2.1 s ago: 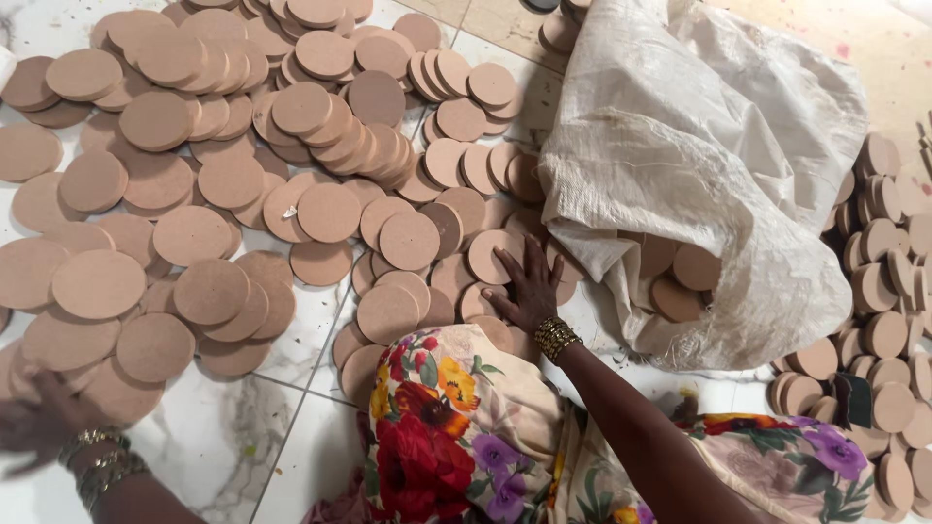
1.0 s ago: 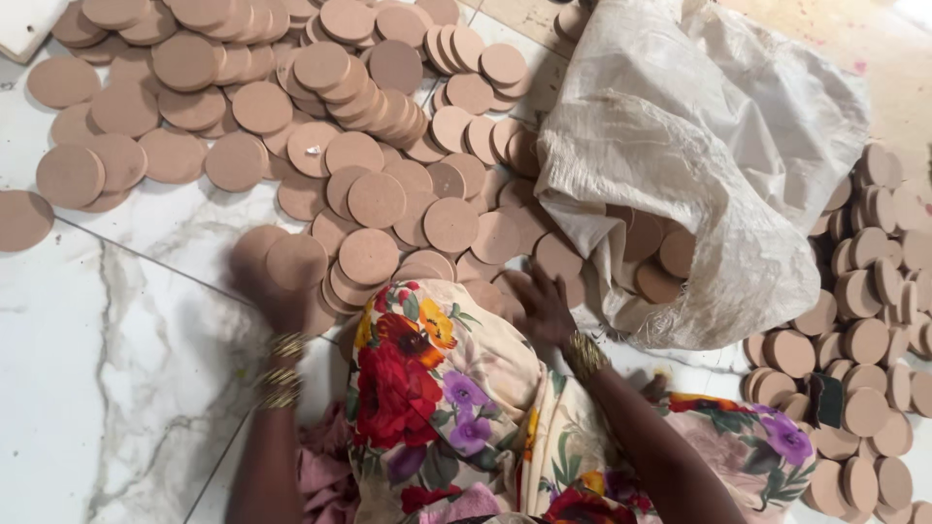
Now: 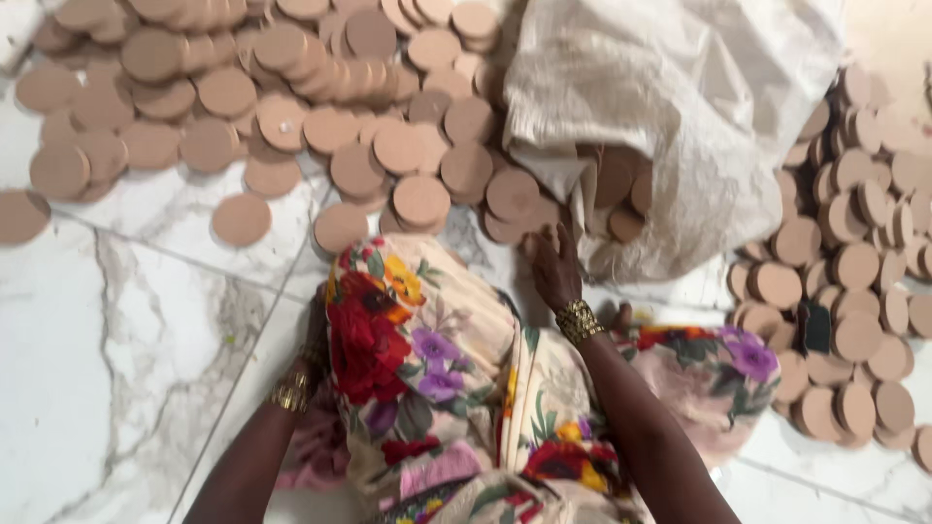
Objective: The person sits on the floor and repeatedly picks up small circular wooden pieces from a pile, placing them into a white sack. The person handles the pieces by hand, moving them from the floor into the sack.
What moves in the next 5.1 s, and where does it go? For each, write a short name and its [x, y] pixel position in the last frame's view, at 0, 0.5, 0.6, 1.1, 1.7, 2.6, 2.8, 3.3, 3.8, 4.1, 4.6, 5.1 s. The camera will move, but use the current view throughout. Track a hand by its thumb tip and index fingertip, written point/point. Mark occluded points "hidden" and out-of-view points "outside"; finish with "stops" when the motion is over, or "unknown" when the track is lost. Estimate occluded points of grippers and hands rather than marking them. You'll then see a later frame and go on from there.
round wooden disc: [341, 229] [341, 229] [341, 229] [341, 229] [341, 229] [398, 206] hidden hidden hidden hidden hidden hidden
round wooden disc: [421, 199] [421, 199] [421, 199] [421, 199] [421, 199] [421, 199] [456, 186] [479, 215] [516, 240] hidden hidden hidden
round wooden disc: hidden hidden hidden hidden [538, 258] [531, 261] [528, 263] [526, 275] [532, 244] hidden hidden hidden
small stack of wooden discs: hidden hidden hidden hidden [510, 203] [510, 203] [510, 203] [510, 203] [510, 203] [510, 203] [506, 204] [536, 239]
left hand: [390, 310]/[372, 273] [409, 305]/[391, 279] [407, 313]/[389, 289] [401, 287]/[388, 276] [325, 182]/[317, 178] [406, 186]/[379, 186] [443, 176]/[436, 184] [478, 200]/[472, 199] [501, 210]/[504, 213] [478, 189]/[477, 190] [493, 259]/[477, 210] [497, 223]/[485, 223]
right hand: [537, 258]/[535, 227] [518, 276]/[522, 246] [497, 281]/[494, 253] [482, 293]/[461, 277] [493, 269]/[486, 251] [521, 266]/[533, 222] [516, 272]/[535, 223] [512, 273]/[532, 258] [539, 236]/[534, 233] [654, 163]/[641, 157] [496, 216]/[546, 177] [553, 242]/[571, 229]

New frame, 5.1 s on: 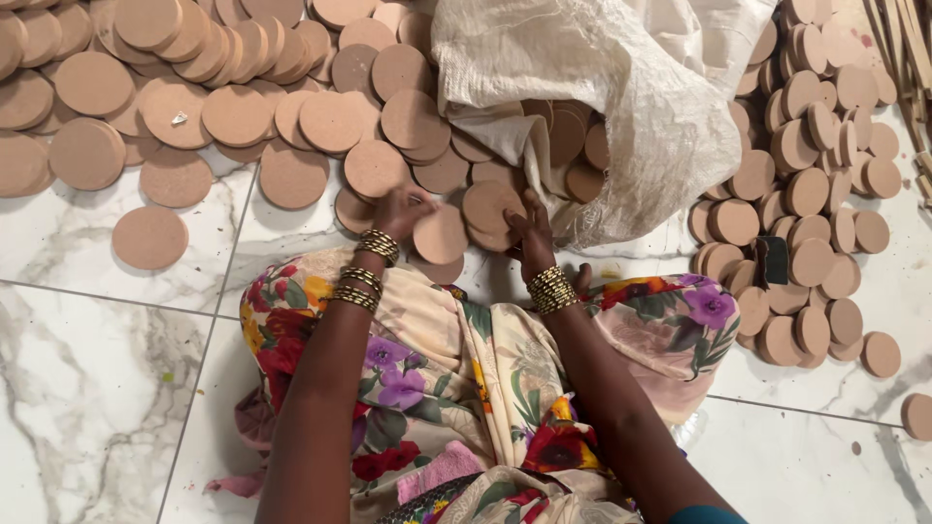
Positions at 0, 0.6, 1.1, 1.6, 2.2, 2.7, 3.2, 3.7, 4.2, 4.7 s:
white woven sack: [600, 102] [600, 102] [600, 102] [600, 102] [600, 102] [612, 59] [696, 28] [615, 72] [623, 70] [606, 88]
small stack of wooden discs: [492, 213] [465, 217] [441, 230] [437, 256] [581, 139] hidden hidden hidden hidden hidden
left hand: [447, 200]/[435, 200] [454, 216]/[439, 195] [456, 197]/[446, 178] [442, 256]/[435, 232] [440, 188]/[428, 176] [440, 189]/[430, 177] [443, 188]/[437, 177] [445, 198]/[438, 184] [452, 191]/[443, 171] [451, 260]/[437, 232]
right hand: [510, 212]/[527, 194] [464, 222]/[490, 186] [448, 228]/[462, 202] [423, 268]/[444, 242] [586, 130]/[580, 133] [522, 112]/[527, 91] outside [546, 139]/[542, 129] outside [476, 232]/[459, 194]

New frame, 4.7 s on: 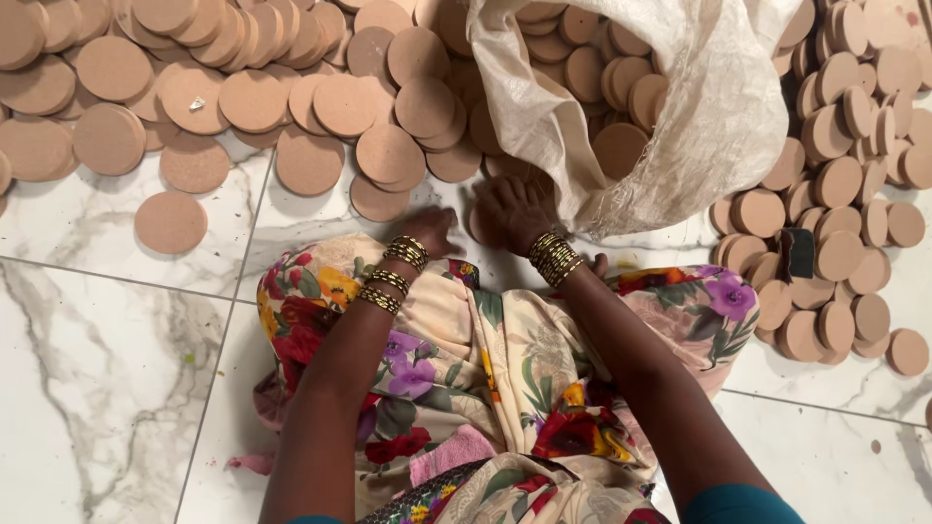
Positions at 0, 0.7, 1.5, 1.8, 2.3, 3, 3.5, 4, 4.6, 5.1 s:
small stack of wooden discs: [492, 221] [468, 188] [625, 90] hidden hidden hidden hidden hidden hidden hidden
small stack of wooden discs: hidden hidden [421, 119] [421, 119] [424, 127] [480, 183] [460, 203] [470, 206] [453, 199] [531, 169]
round wooden disc: hidden hidden [414, 180] [415, 182] [418, 186] [420, 172] [424, 217] [433, 208] [426, 210] [430, 187]
left hand: [465, 248]/[452, 219] [422, 158]/[412, 146] [417, 175]/[375, 151] [430, 195]/[381, 152] [440, 196]/[398, 170] [421, 144]/[419, 146] [447, 156]/[443, 167] [451, 166]/[430, 183] [443, 154]/[434, 174] [419, 141]/[413, 172]
right hand: [491, 220]/[474, 181] [470, 185]/[471, 164] [648, 92]/[631, 86] [525, 133]/[507, 132] [399, 126]/[428, 116] [493, 183]/[487, 183] [475, 199]/[470, 188] [478, 195]/[490, 181] [457, 179]/[463, 168] [569, 150]/[564, 153]

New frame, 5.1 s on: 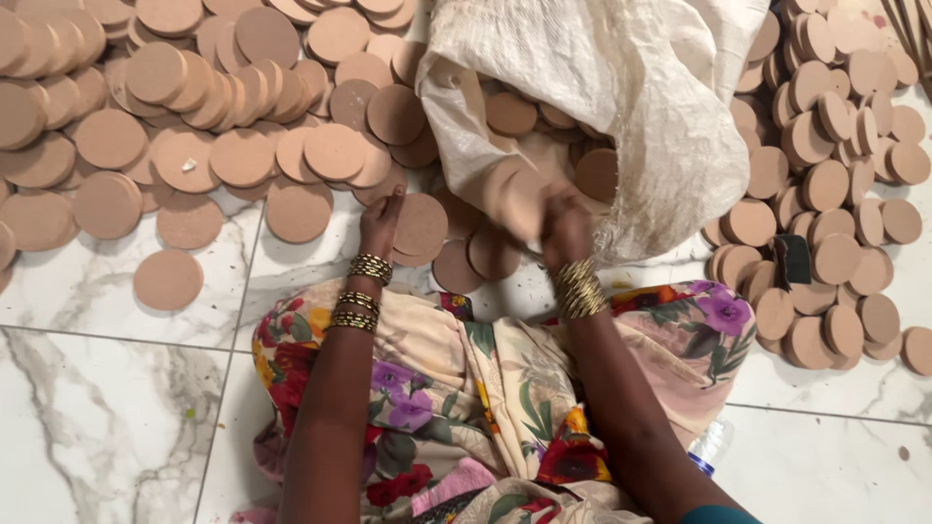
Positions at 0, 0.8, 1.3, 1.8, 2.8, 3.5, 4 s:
round wooden disc: [418, 224] [438, 236] [437, 236] [461, 241] hidden hidden hidden
small stack of wooden discs: hidden hidden hidden hidden [491, 207] [491, 207] [464, 221]
left hand: [404, 182]/[401, 211] [424, 198]/[425, 216] [422, 195]/[425, 209] [443, 205]/[450, 205] [447, 203]/[434, 189] [440, 200]/[420, 184] [443, 209]/[417, 187]
right hand: [549, 178]/[545, 182] [488, 245]/[480, 207] [492, 264]/[489, 241] [501, 242]/[500, 224] [526, 178]/[518, 161] [494, 192]/[490, 184] [458, 195]/[455, 184]

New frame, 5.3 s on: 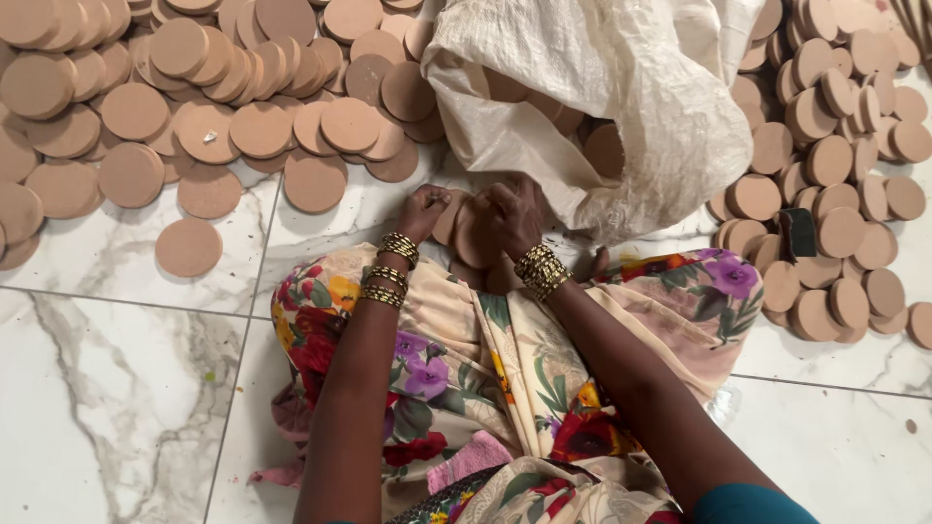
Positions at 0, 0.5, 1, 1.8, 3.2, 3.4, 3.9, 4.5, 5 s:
small stack of wooden discs: [472, 230] [459, 192] [487, 221] [490, 215] hidden hidden hidden hidden hidden
dark brown wooden disc: [466, 271] [466, 271] [466, 271] [466, 271] [466, 271] [477, 275] [458, 215] [482, 202] [529, 191]
left hand: [460, 185]/[457, 182] [457, 177]/[462, 177] [482, 243]/[459, 207] [465, 186]/[472, 180] [483, 249]/[467, 220] [482, 287]/[466, 224] [479, 228]/[432, 174] [478, 207]/[462, 193] [452, 182]/[452, 190]
right hand: [488, 198]/[483, 188] [469, 213]/[475, 193] [538, 251]/[542, 244] [497, 228]/[492, 204] [496, 253]/[487, 200] [493, 276]/[481, 211] [506, 199]/[515, 178] [490, 221]/[480, 208] [556, 193]/[552, 188]

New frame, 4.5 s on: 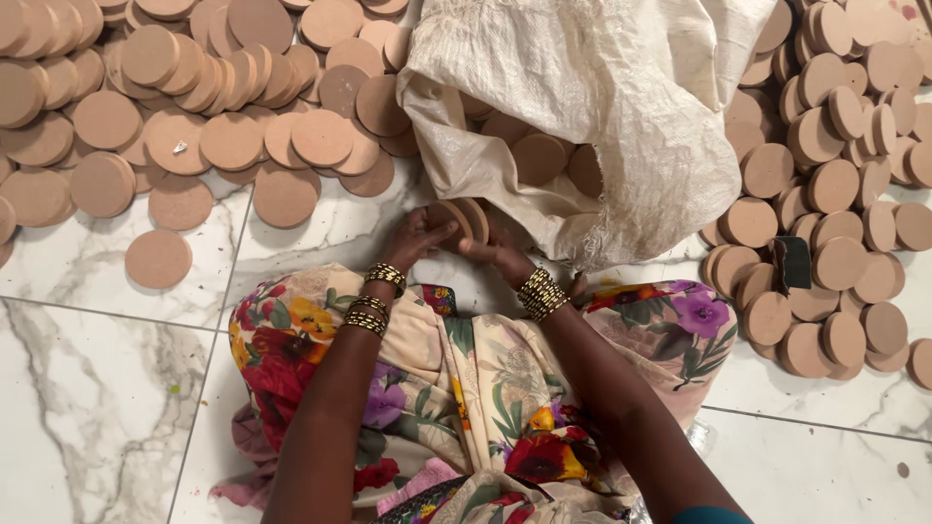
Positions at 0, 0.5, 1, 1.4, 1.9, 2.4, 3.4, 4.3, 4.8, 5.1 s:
white woven sack: [582, 116] [582, 116] [582, 116] [599, 91] [582, 106] stops
dark brown wooden disc: [453, 224] [502, 215] hidden hidden hidden hidden hidden hidden hidden hidden
pair of wooden discs: hidden hidden hidden [462, 188] [455, 199] [452, 229] [439, 231] [462, 200] hidden hidden
left hand: [453, 225]/[440, 208] [427, 198]/[431, 204] [425, 188]/[434, 182] [403, 176]/[424, 177] [418, 179]/[430, 183] [437, 197]/[434, 186] [438, 192]/[417, 192] [418, 190]/[424, 186] [449, 195]/[447, 195] [397, 177]/[385, 170]
right hand: [464, 241]/[458, 224] [534, 215]/[532, 207] [465, 245]/[451, 242] [480, 137]/[489, 106] [435, 193]/[441, 170] [449, 217]/[456, 218] [436, 230]/[459, 202] [483, 188]/[494, 179] [590, 151]/[583, 142] [503, 149]/[487, 142]

